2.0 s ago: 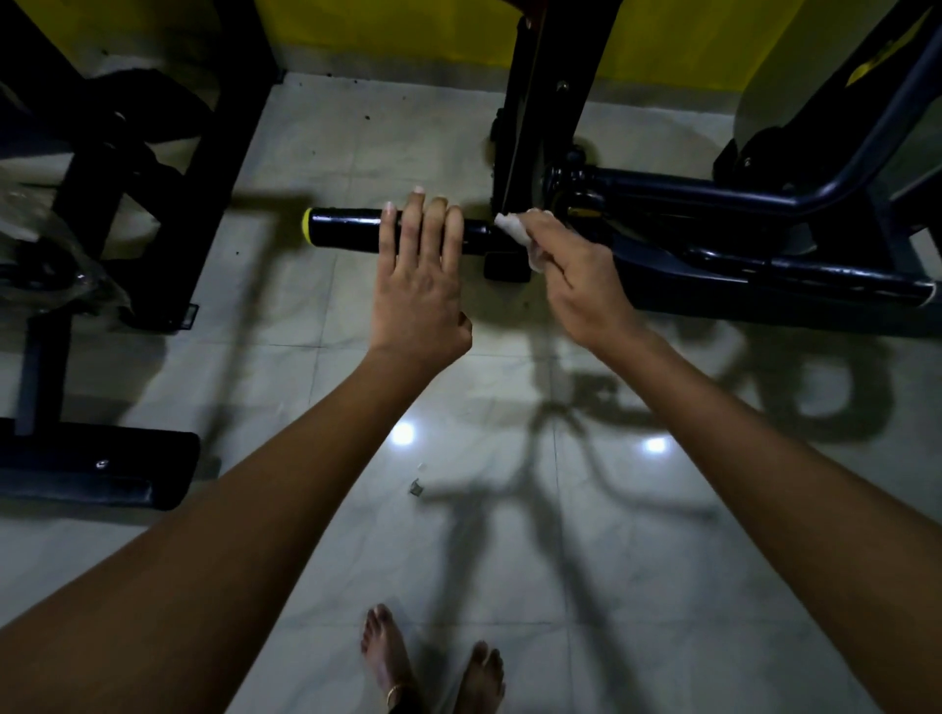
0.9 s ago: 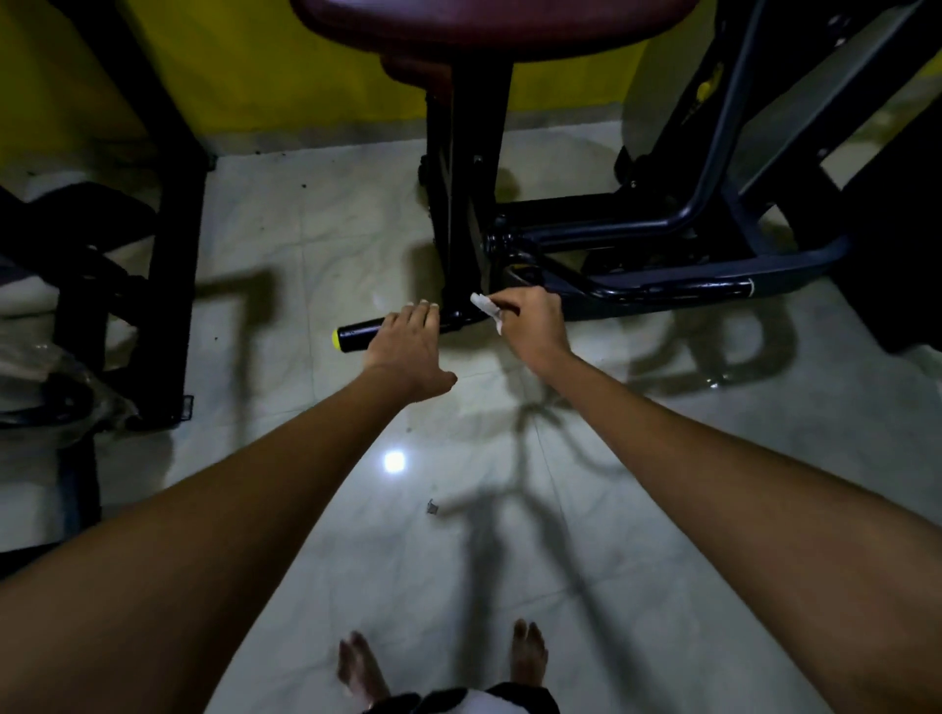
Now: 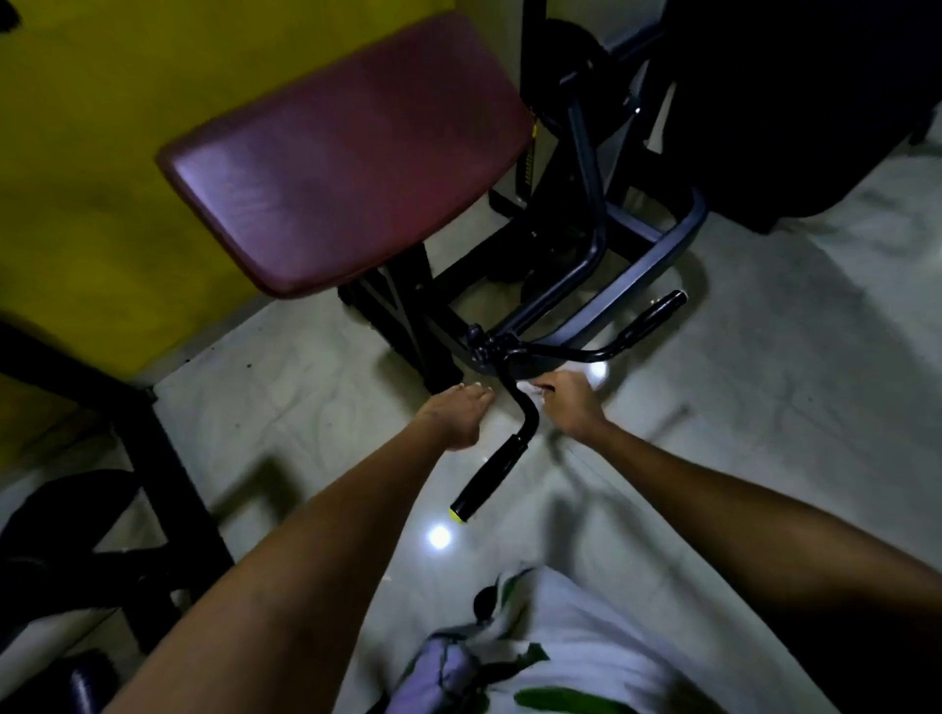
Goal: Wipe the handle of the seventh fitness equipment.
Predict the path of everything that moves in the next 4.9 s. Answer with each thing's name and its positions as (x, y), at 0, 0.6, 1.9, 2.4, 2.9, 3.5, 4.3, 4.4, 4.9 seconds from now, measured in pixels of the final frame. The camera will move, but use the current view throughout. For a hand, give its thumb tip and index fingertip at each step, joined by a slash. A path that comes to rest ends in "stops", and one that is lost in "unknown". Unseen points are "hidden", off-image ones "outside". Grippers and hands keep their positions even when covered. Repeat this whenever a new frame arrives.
white cleaning wipe: (531, 390) hidden (470, 450) (479, 488) (479, 483) (490, 459) (510, 452) (517, 443) (507, 450)
left hand: (470, 415)/(489, 377) (492, 366)/(528, 348) (451, 380)/(501, 384) (484, 417)/(538, 430) (508, 430)/(545, 442) (516, 423)/(543, 441) (522, 422)/(544, 432) stops
right hand: (527, 386)/(538, 399) (540, 389)/(536, 415) (458, 462)/(468, 462) (457, 494)/(485, 490) (457, 484)/(482, 484) (487, 448)/(497, 463) (494, 457)/(520, 458) (498, 454)/(525, 449) (480, 466)/(506, 465)

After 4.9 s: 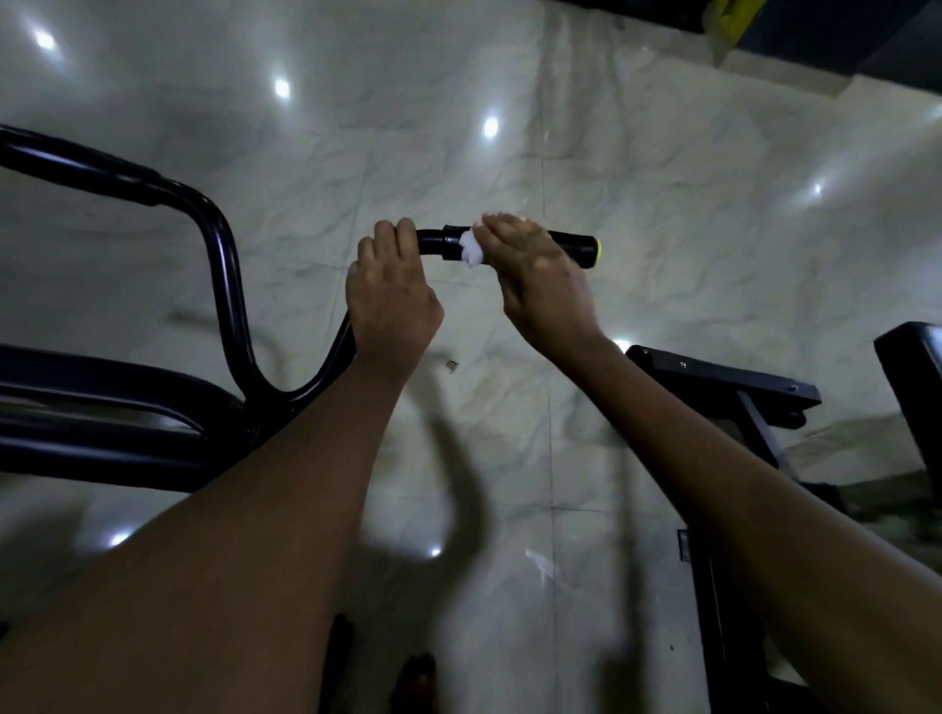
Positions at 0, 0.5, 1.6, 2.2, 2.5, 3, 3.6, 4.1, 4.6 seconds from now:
white cleaning wipe: (473, 246) (555, 233) (608, 243) (524, 277) (481, 269) (565, 236) (480, 255) (501, 252) (509, 244)
left hand: (406, 297)/(402, 242) (404, 293)/(394, 236) (405, 291)/(397, 245) (405, 300)/(397, 230) (402, 292)/(399, 232) (400, 300)/(392, 227) (425, 297)/(400, 222) (425, 302)/(401, 229) (427, 299)/(404, 229)
right hand: (519, 262)/(496, 226) (568, 253)/(561, 220) (595, 254)/(585, 229) (535, 290)/(544, 264) (495, 289)/(488, 261) (580, 245)/(566, 221) (522, 264)/(493, 242) (528, 266)/(510, 233) (520, 278)/(524, 225)

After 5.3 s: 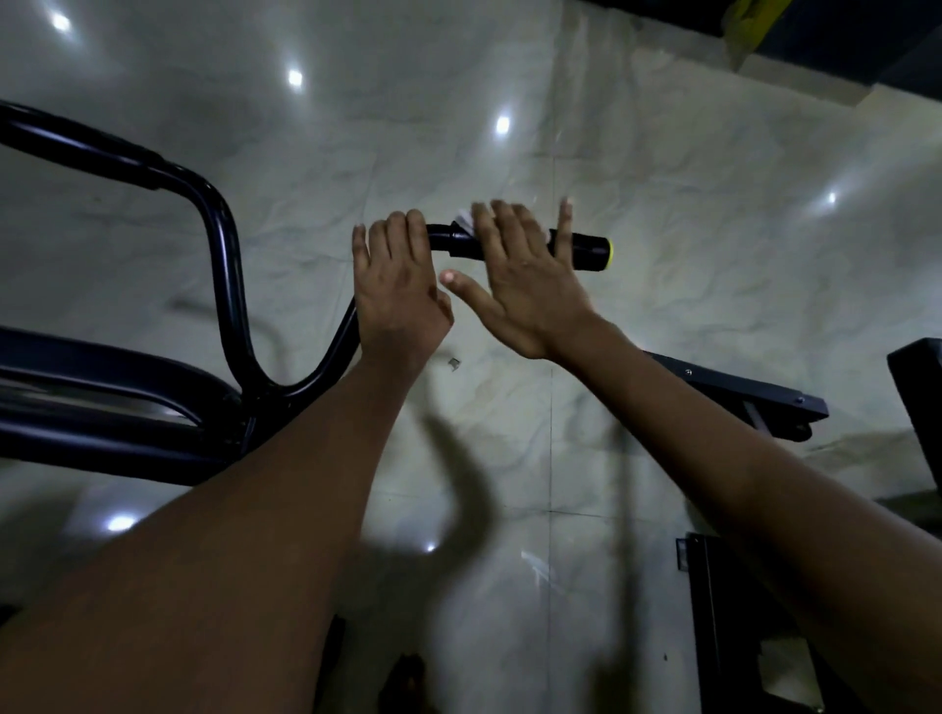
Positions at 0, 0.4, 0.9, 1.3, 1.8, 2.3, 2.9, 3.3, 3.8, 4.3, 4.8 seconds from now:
white cleaning wipe: (467, 224) (482, 227) (487, 222) (557, 235) (569, 239) (512, 225) (537, 229) (503, 242) (545, 235) (581, 228) (546, 248)
right hand: (443, 273)/(483, 197) (461, 268)/(495, 200) (454, 264)/(495, 199) (542, 275)/(566, 219) (544, 282)/(593, 217) (467, 264)/(517, 209) (479, 271)/(537, 207) (468, 315)/(484, 241) (523, 210)/(534, 234) (579, 210)/(563, 233) (597, 274)/(562, 228)

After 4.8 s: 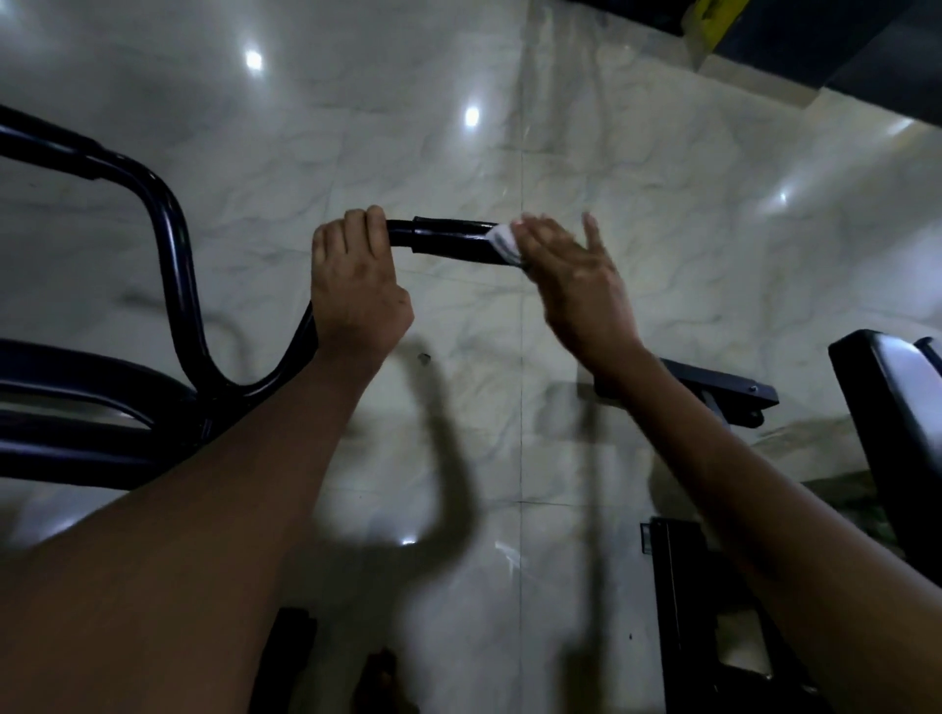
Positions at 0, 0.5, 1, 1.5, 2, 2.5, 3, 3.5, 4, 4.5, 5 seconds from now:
white cleaning wipe: (506, 244) (419, 234) (520, 238) (519, 243) (616, 185) (535, 95) outside outside (151, 40) (128, 179) (160, 202)
left hand: (377, 288)/(363, 219) (388, 307)/(366, 223) (379, 308)/(367, 216) (403, 332)/(358, 214) (470, 295)/(385, 210) (468, 180)/(374, 112) (369, 56)/(261, 18) (328, 78)/(230, 109) (257, 126)/(163, 195) (254, 219)/(197, 298) (244, 247)/(177, 305)
right hand: (557, 270)/(522, 225) (463, 237)/(429, 190) (543, 242)/(519, 214) (535, 246)/(516, 230) (617, 160)/(623, 225) (545, 102)/(574, 115) outside outside (158, 4)/(162, 47) (134, 125)/(106, 182) (114, 154)/(128, 217)

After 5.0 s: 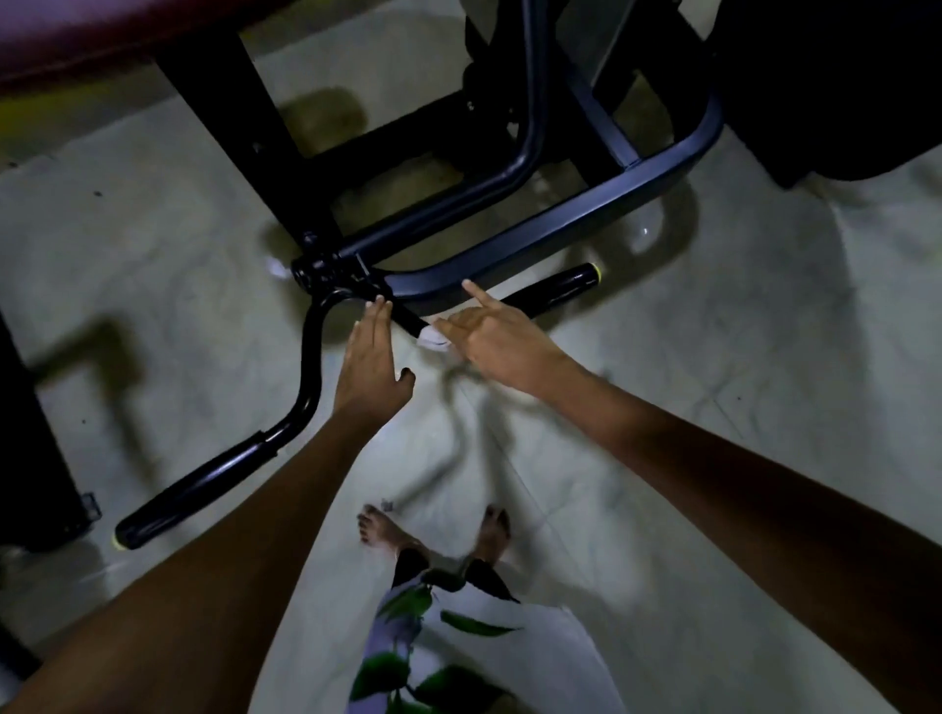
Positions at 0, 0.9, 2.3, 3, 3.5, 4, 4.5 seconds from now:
white cleaning wipe: (434, 337) (496, 320) (531, 295) (540, 292) (555, 282) (524, 295) (592, 268)
left hand: (402, 369)/(381, 301) (462, 368)/(428, 305) (462, 346)/(444, 319) (462, 342)/(450, 322) (460, 341)/(447, 322) stops
right hand: (470, 336)/(447, 321) (527, 316)/(513, 290) (566, 298)/(545, 265) (575, 312)/(549, 273) (578, 296)/(571, 266) (555, 297)/(540, 272) (597, 269)/(581, 259)

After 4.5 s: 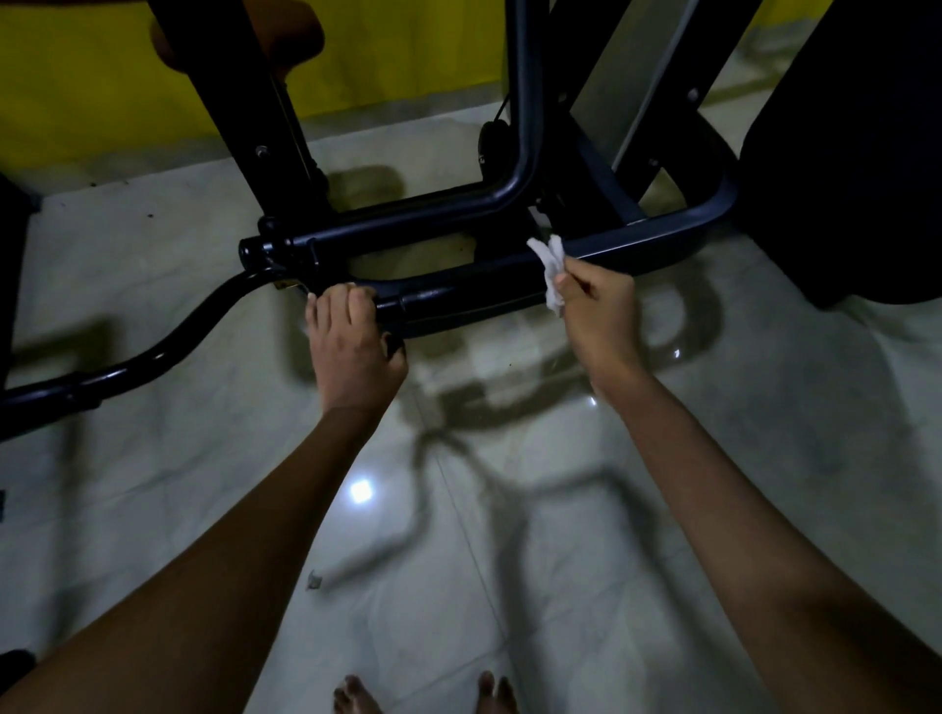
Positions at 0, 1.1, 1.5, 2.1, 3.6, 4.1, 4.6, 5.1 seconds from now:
white cleaning wipe: (551, 269) (417, 327) (555, 281) (473, 269) (444, 290) (449, 285) (512, 267) (522, 284)
left hand: (381, 342)/(362, 308) (358, 288)/(378, 281) (358, 291)/(379, 291) (357, 291)/(376, 290) (356, 291)/(373, 295) (357, 291)/(373, 300) (356, 289)/(370, 310) (358, 291)/(367, 316)
right hand: (556, 271)/(538, 257) (422, 330)/(419, 322) (551, 289)/(533, 272) (512, 284)/(489, 238) (418, 355)/(422, 276) (406, 347)/(435, 264) (447, 305)/(489, 270) (514, 259)/(527, 274)

